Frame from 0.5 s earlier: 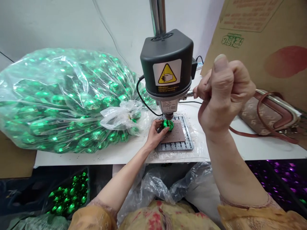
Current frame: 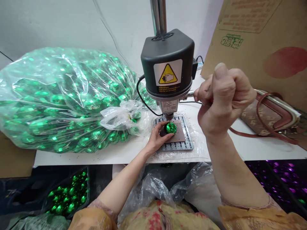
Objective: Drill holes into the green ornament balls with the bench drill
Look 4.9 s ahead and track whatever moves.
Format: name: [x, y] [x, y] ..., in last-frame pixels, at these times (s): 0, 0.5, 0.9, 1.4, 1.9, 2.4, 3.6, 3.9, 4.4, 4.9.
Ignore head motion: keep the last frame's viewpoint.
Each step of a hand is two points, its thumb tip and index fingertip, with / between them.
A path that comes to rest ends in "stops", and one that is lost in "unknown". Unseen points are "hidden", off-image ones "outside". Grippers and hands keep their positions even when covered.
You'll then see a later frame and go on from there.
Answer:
green ornament ball: [171, 128] [171, 128] [171, 128] [167, 134] [169, 168] hidden hidden hidden hidden hidden
green ornament ball: [136, 117] [136, 117] [136, 117] [136, 117] [136, 117] hidden [172, 127] stops
drill feed lever with red grip: [202, 95] [201, 100] [200, 104] [204, 91] [202, 91] [203, 91] [204, 91] [203, 93] [201, 101] [201, 99]
left hand: [174, 133]/[169, 122] [174, 133]/[169, 123] [174, 133]/[169, 123] [170, 137]/[165, 130] [156, 141]/[158, 138] [150, 114]/[146, 111] [173, 132]/[168, 122] [175, 132]/[168, 123] stops
right hand: [220, 68]/[212, 99] [209, 97]/[215, 119] [206, 106]/[212, 123] [215, 57]/[212, 92] [221, 60]/[212, 91] [221, 62]/[212, 90] [222, 62]/[214, 92] [220, 68]/[213, 97] [209, 97]/[214, 119] [213, 94]/[216, 117]

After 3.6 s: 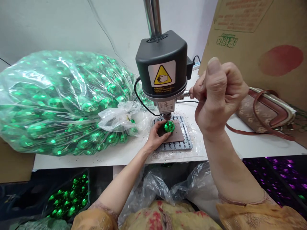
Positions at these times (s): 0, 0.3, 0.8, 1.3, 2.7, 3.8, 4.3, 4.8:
drill feed lever with red grip: [199, 91] [198, 93] [196, 101] [196, 99] [197, 91] [198, 92] [209, 89] [214, 86]
right hand: [214, 63]/[208, 92] [212, 68]/[208, 96] [204, 97]/[210, 118] [207, 94]/[212, 116] [212, 65]/[207, 93] [214, 66]/[208, 95] [209, 66]/[207, 95] [206, 69]/[208, 96]

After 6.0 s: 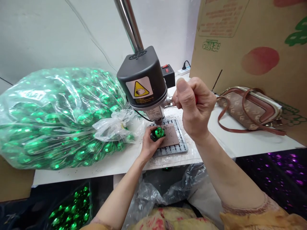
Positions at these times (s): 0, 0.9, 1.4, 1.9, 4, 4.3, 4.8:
green ornament ball: hidden hidden hidden hidden hidden [144, 123] [143, 132]
drill feed lever with red grip: [181, 99] [182, 99] [179, 104] [177, 109] [171, 100] [172, 101] [173, 101]
left hand: [164, 136]/[158, 128] [169, 136]/[162, 128] [169, 136]/[161, 128] [169, 136]/[162, 128] [149, 115]/[147, 112] [148, 127]/[141, 120] [149, 135]/[144, 128]
right hand: [179, 83]/[185, 104] [175, 79]/[184, 104] [179, 90]/[187, 112] [186, 110]/[191, 125] [179, 80]/[184, 103] [182, 82]/[184, 104] [182, 83]/[185, 105]

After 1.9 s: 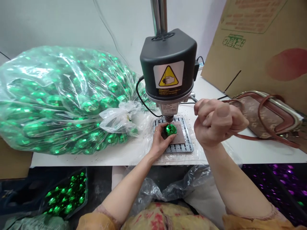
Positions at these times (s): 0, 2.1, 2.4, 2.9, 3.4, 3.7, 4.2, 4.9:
green ornament ball: hidden hidden [148, 117] [150, 126] [161, 127] [165, 127] [171, 130] [171, 130]
drill feed lever with red grip: [201, 105] [201, 93] [202, 94] [203, 95] [204, 95] [205, 96] [206, 96] [202, 103]
left hand: [175, 134]/[168, 124] [155, 110]/[153, 106] [152, 121]/[146, 114] [155, 131]/[150, 122] [161, 127]/[154, 124] [167, 128]/[159, 125] [173, 134]/[169, 124] [175, 134]/[169, 124]
right hand: [220, 108]/[213, 125] [226, 68]/[214, 99] [230, 71]/[214, 101] [230, 72]/[214, 102] [230, 75]/[216, 99] [231, 73]/[217, 100] [229, 76]/[215, 101] [213, 99]/[217, 122]

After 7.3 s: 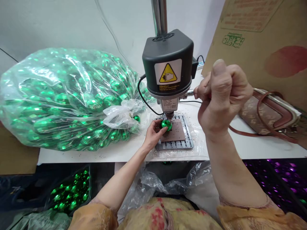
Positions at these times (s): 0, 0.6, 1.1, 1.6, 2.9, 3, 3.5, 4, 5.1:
green ornament ball: [136, 119] [136, 119] [136, 119] [136, 119] [141, 116] [148, 117] [162, 125] [169, 126] [172, 126]
drill feed lever with red grip: [203, 90] [203, 94] [200, 100] [202, 93] [202, 89] [202, 89] [203, 90] [204, 89] [201, 100]
left hand: [168, 126]/[163, 121] [175, 130]/[170, 121] [176, 130]/[170, 122] [175, 130]/[169, 122] [145, 117]/[146, 113] [149, 119]/[150, 114] [164, 127]/[160, 119] [172, 131]/[168, 121] [176, 131]/[170, 121]
right hand: [219, 65]/[212, 93] [215, 76]/[214, 103] [207, 98]/[212, 118] [214, 74]/[214, 105] [221, 61]/[211, 89] [220, 61]/[209, 89] [219, 64]/[211, 90] [218, 66]/[211, 92] [208, 99]/[213, 117]

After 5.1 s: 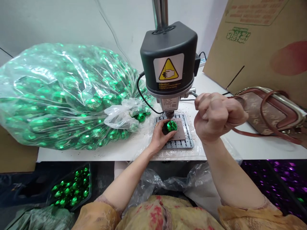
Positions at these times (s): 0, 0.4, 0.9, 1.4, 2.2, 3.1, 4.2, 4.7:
green ornament ball: [171, 127] [171, 127] [174, 163] hidden hidden hidden hidden hidden
green ornament ball: [141, 118] [141, 118] [141, 118] [140, 119] [166, 125] [171, 126] [171, 126] [168, 130]
drill feed lever with red grip: [202, 99] [201, 104] [205, 86] [203, 88] [206, 89] [207, 90] [202, 101] [206, 90]
left hand: [175, 131]/[170, 120] [176, 131]/[170, 121] [180, 169]/[175, 155] [145, 125]/[150, 119] [168, 128]/[163, 119] [174, 131]/[170, 122] [175, 131]/[170, 121] [173, 132]/[165, 124]
right hand: [211, 98]/[215, 118] [205, 109]/[211, 124] [223, 51]/[217, 86] [226, 55]/[211, 88] [227, 57]/[217, 90] [222, 65]/[217, 95] [211, 103]/[212, 119] [219, 57]/[216, 93]

